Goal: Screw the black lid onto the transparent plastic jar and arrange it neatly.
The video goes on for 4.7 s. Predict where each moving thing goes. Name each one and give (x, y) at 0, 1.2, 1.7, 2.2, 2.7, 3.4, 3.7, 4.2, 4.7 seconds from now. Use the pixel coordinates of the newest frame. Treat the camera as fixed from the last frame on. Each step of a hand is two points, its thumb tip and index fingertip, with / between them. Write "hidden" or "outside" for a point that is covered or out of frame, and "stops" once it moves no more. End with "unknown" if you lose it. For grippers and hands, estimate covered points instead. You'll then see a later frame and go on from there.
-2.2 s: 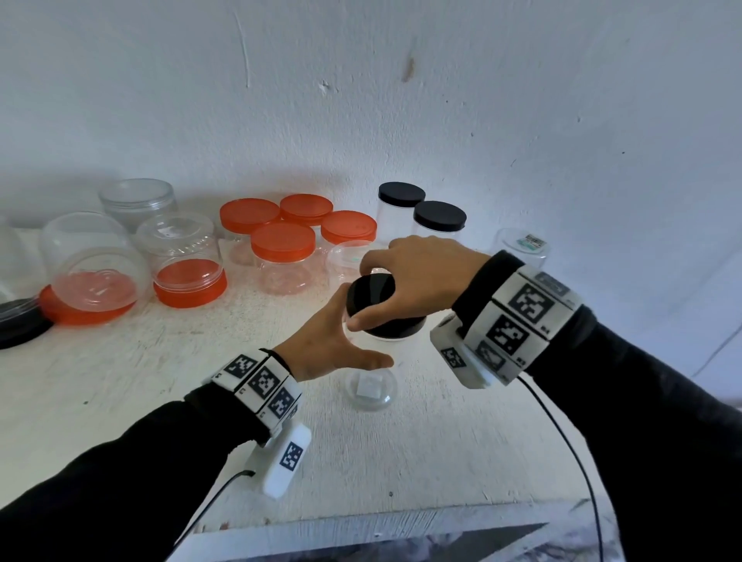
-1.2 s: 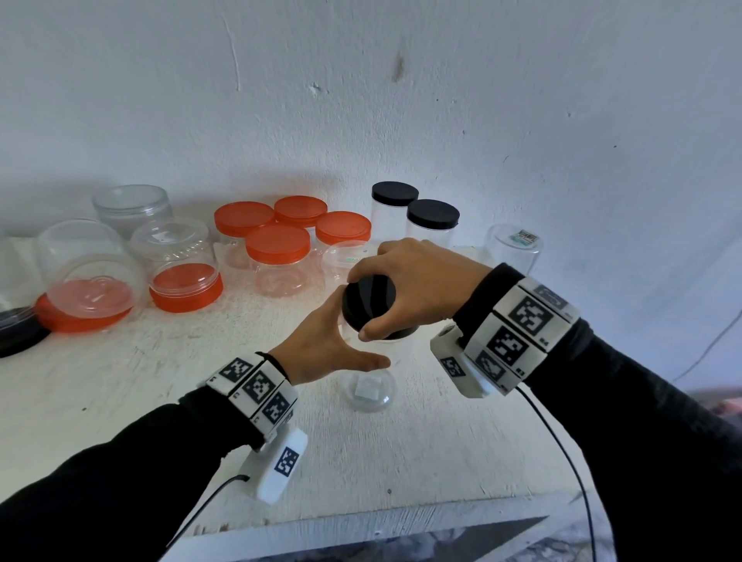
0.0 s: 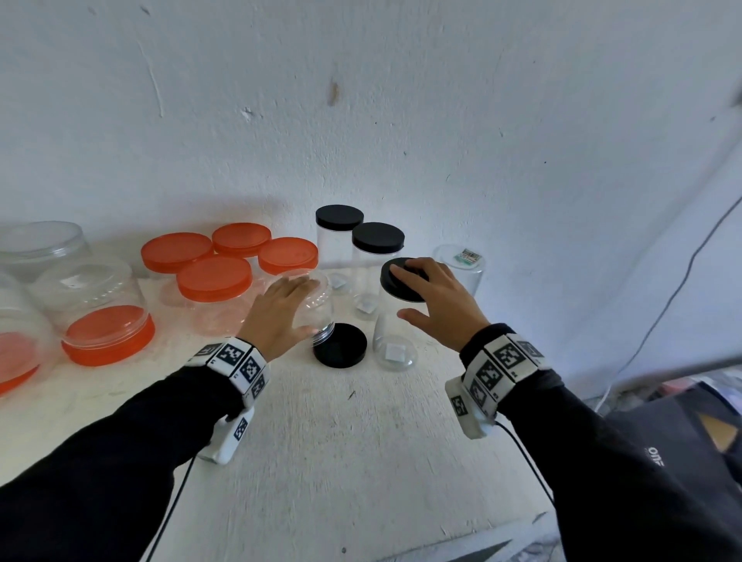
black jar lid: (340, 345) (348, 348) (347, 350) (343, 361) (342, 363) (288, 360) (224, 377) (147, 364) (169, 315)
tall clear plastic jar: (458, 276) (458, 276) (458, 276) (458, 276) (466, 299) (390, 369) (313, 378) (242, 384) (250, 355)
short clear jar with sticker: (304, 304) (245, 315) stops
left hand: (317, 328)/(315, 280) (363, 361)/(365, 334) (353, 376)/(361, 333) (356, 388)/(359, 346) (353, 390)/(358, 350) (304, 394)/(314, 337) (241, 417)/(256, 347) (168, 395)/(177, 328) (188, 337)/(195, 282)
right hand: (398, 310)/(394, 264) (389, 299)/(396, 259) (387, 299)/(398, 261) (443, 298)/(461, 246) (454, 314)/(472, 272) (415, 368)/(403, 305) (363, 390)/(350, 319) (307, 416)/(309, 343) (289, 412)/(286, 345)

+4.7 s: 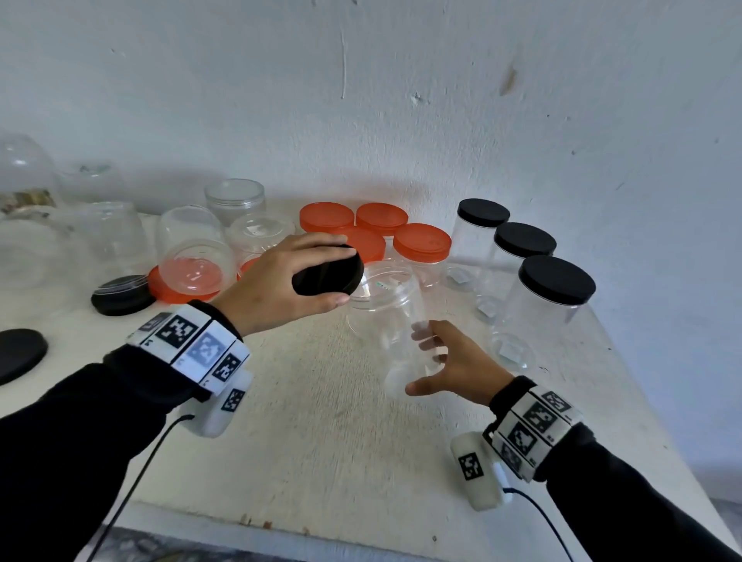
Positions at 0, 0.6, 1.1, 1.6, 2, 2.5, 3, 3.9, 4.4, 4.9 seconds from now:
black jar lid: (328, 272) (398, 277) (418, 298) (410, 298) (407, 299) (409, 303) (410, 305) (411, 310) (409, 313) (414, 315)
tall clear plastic jar: (398, 326) (418, 341) (409, 354) (405, 358) (398, 358) (400, 358) (403, 360) (407, 373) (409, 377) (410, 380)
left hand: (346, 295)/(356, 248) (412, 301)/(421, 259) (431, 325)/(445, 285) (417, 355)/(396, 263) (418, 349)/(400, 281) (421, 352)/(413, 286) (419, 356)/(411, 293) (420, 363)/(415, 297) (422, 365)/(414, 297) (420, 369)/(413, 300)
right hand: (403, 389)/(411, 326) (411, 373)/(421, 326) (403, 378)/(415, 330) (436, 303)/(429, 241) (406, 329)/(372, 266) (423, 332)/(364, 284) (404, 332)/(374, 278) (393, 338)/(373, 289) (405, 351)/(363, 290) (366, 322)/(405, 291)

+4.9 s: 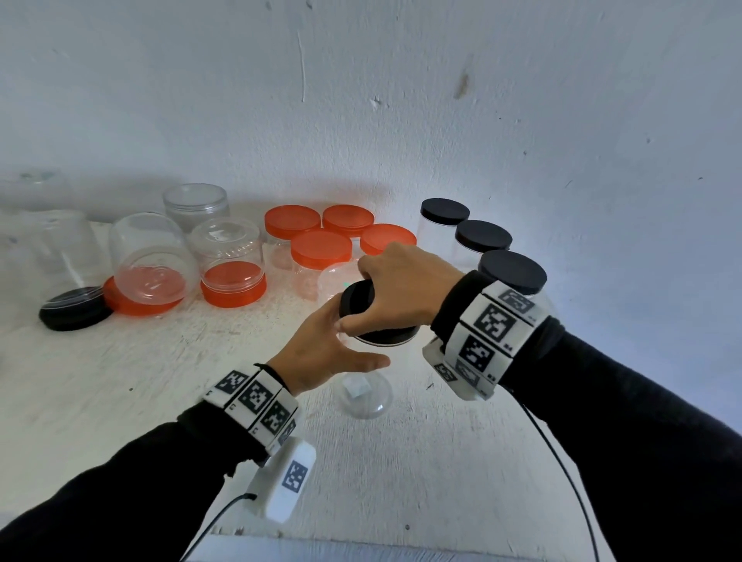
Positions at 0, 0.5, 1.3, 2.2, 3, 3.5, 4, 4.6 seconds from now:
black jar lid: (378, 312) (378, 312) (380, 316) (380, 314) (377, 315) (381, 316) (432, 295) (435, 254)
tall clear plastic jar: (369, 371) (369, 372) (370, 374) (370, 374) (367, 374) (369, 376) (418, 348) (424, 304)
left hand: (387, 364)/(378, 297) (387, 364)/(381, 299) (388, 368)/(379, 302) (391, 367)/(376, 300) (389, 370)/(377, 299) (390, 369)/(378, 300) (361, 315)/(357, 277) (361, 312)/(359, 274)
right hand: (331, 320)/(369, 289) (359, 345)/(335, 295) (325, 321)/(372, 287) (351, 345)/(345, 290) (357, 354)/(331, 291) (351, 345)/(338, 290) (416, 322)/(401, 267) (420, 275)/(426, 232)

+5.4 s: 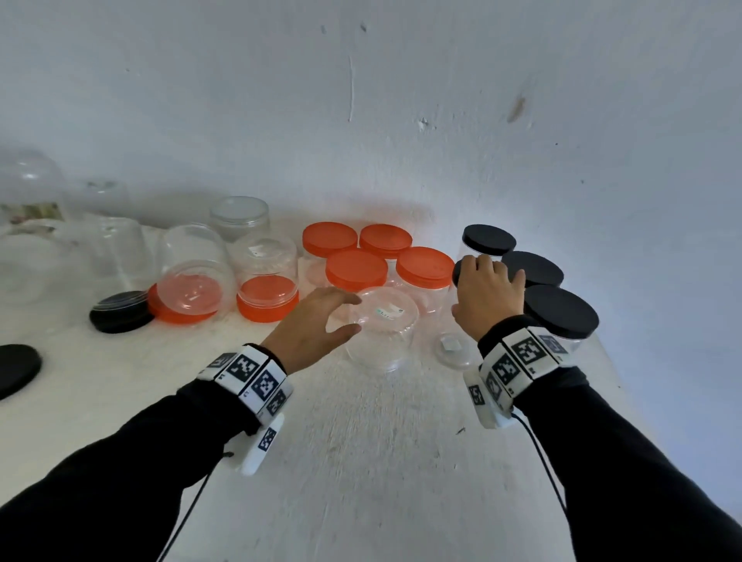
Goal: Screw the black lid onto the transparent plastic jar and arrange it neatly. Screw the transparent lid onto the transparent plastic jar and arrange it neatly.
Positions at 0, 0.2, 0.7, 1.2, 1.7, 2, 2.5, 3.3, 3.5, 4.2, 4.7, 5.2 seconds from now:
black jar lid: (475, 273) (493, 279) stops
wide black lid: (14, 370) (14, 370) (14, 370) (15, 381) (75, 369) (100, 359) (74, 349) stops
wide clear plastic jar: (194, 269) (194, 269) (194, 269) (194, 269) (193, 277) (197, 277) (155, 290) (125, 310) (141, 315) (243, 342) (233, 355) (231, 358)
transparent lid: hidden hidden outside outside outside outside outside outside outside (122, 298) (197, 314) (213, 321)
left hand: (360, 320)/(361, 294) (308, 318)/(311, 313) (130, 333)/(142, 316) outside/(47, 341) (47, 396)/(113, 341) (83, 385)/(139, 332) outside outside outside (84, 341)/(142, 269) (162, 354)/(228, 287) (182, 364)/(234, 295)
right hand: (459, 299)/(470, 267) (411, 286)/(425, 259) (212, 288)/(233, 260) (140, 278)/(191, 239) (164, 306)/(202, 248) (146, 307)/(202, 255) (89, 317)/(159, 251) (61, 341)/(130, 272) (75, 347)/(144, 280) (192, 379)/(246, 315) (199, 378)/(246, 320) (199, 379)/(243, 320)

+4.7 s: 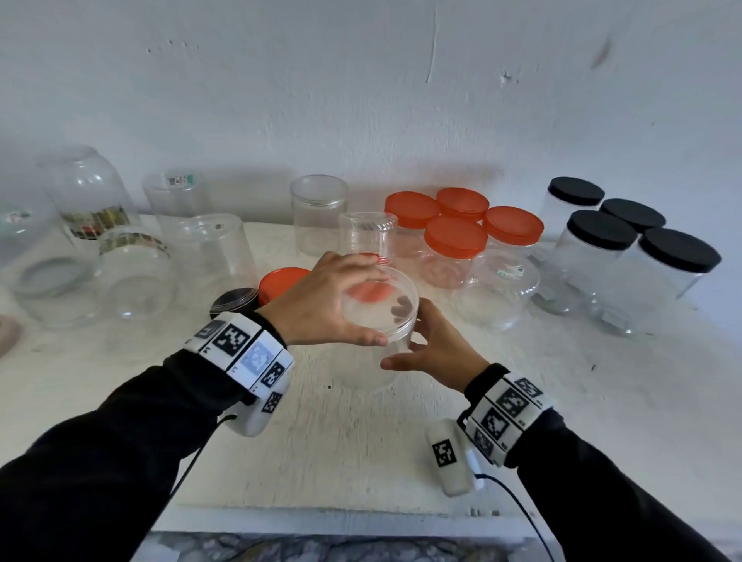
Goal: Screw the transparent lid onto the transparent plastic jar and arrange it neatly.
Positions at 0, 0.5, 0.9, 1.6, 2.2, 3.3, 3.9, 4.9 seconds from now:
wide clear plastic jar: (374, 336) (376, 339) (375, 337) (366, 342) (365, 344) (366, 342) (366, 342) (360, 327)
transparent lid: (378, 301) (382, 305) (380, 304) (366, 307) (364, 311) (366, 306) (365, 308) (364, 296)
left hand: (388, 343)/(394, 271) (382, 350)/(398, 278) (394, 358)/(383, 259) (369, 353)/(364, 284) (376, 355)/(363, 286) (373, 354)/(359, 284) (373, 354)/(358, 283) (332, 334)/(333, 282)
right hand: (380, 361)/(398, 301) (382, 362)/(398, 300) (382, 367)/(397, 295) (383, 342)/(327, 290) (370, 347)/(324, 289) (333, 326)/(340, 271) (359, 345)/(322, 278) (339, 330)/(329, 264)

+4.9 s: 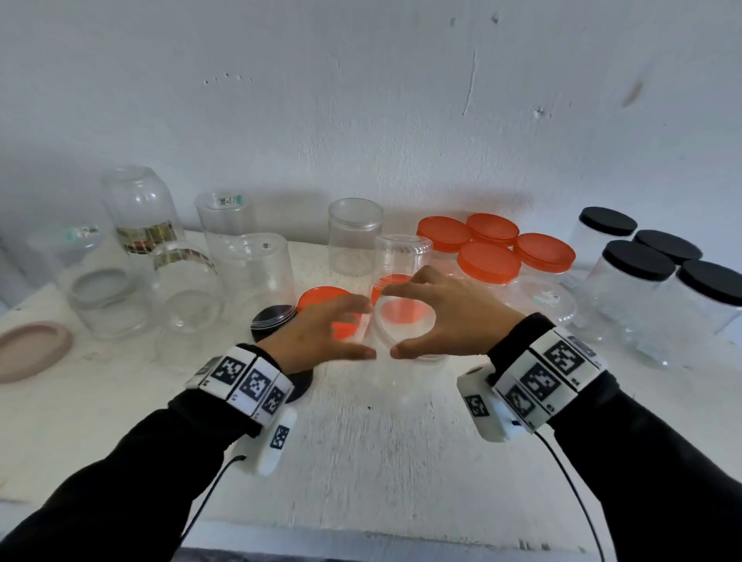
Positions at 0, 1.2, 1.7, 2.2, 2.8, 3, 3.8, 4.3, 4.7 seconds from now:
wide clear plastic jar: (406, 348) (322, 246) (301, 242) (302, 231) stops
transparent lid: (412, 317) (318, 225) (296, 221) (297, 210) stops
short clear plastic jar: (402, 260) (402, 260) (402, 260) (402, 260) (402, 260) (402, 263) (417, 273) (447, 308) (453, 329)
orange lid: (328, 312) (328, 312) (328, 312) (328, 312) (328, 312) (328, 312) (328, 312) (342, 321) (343, 322)
left hand: (380, 354)/(378, 303) (281, 272)/(265, 235) (280, 273)/(265, 236) (280, 275)/(265, 237) (280, 276)/(263, 239) (279, 278)/(264, 241) (326, 268)/(319, 246) (347, 360)/(367, 299) (346, 355)/(369, 305)
right hand: (389, 350)/(377, 285) (312, 257)/(298, 212) (296, 239)/(288, 220) (297, 223)/(287, 206) (361, 239)/(370, 206) (375, 264)/(384, 225) (411, 298)/(407, 238) (434, 336)/(463, 278) (445, 361)/(473, 300)

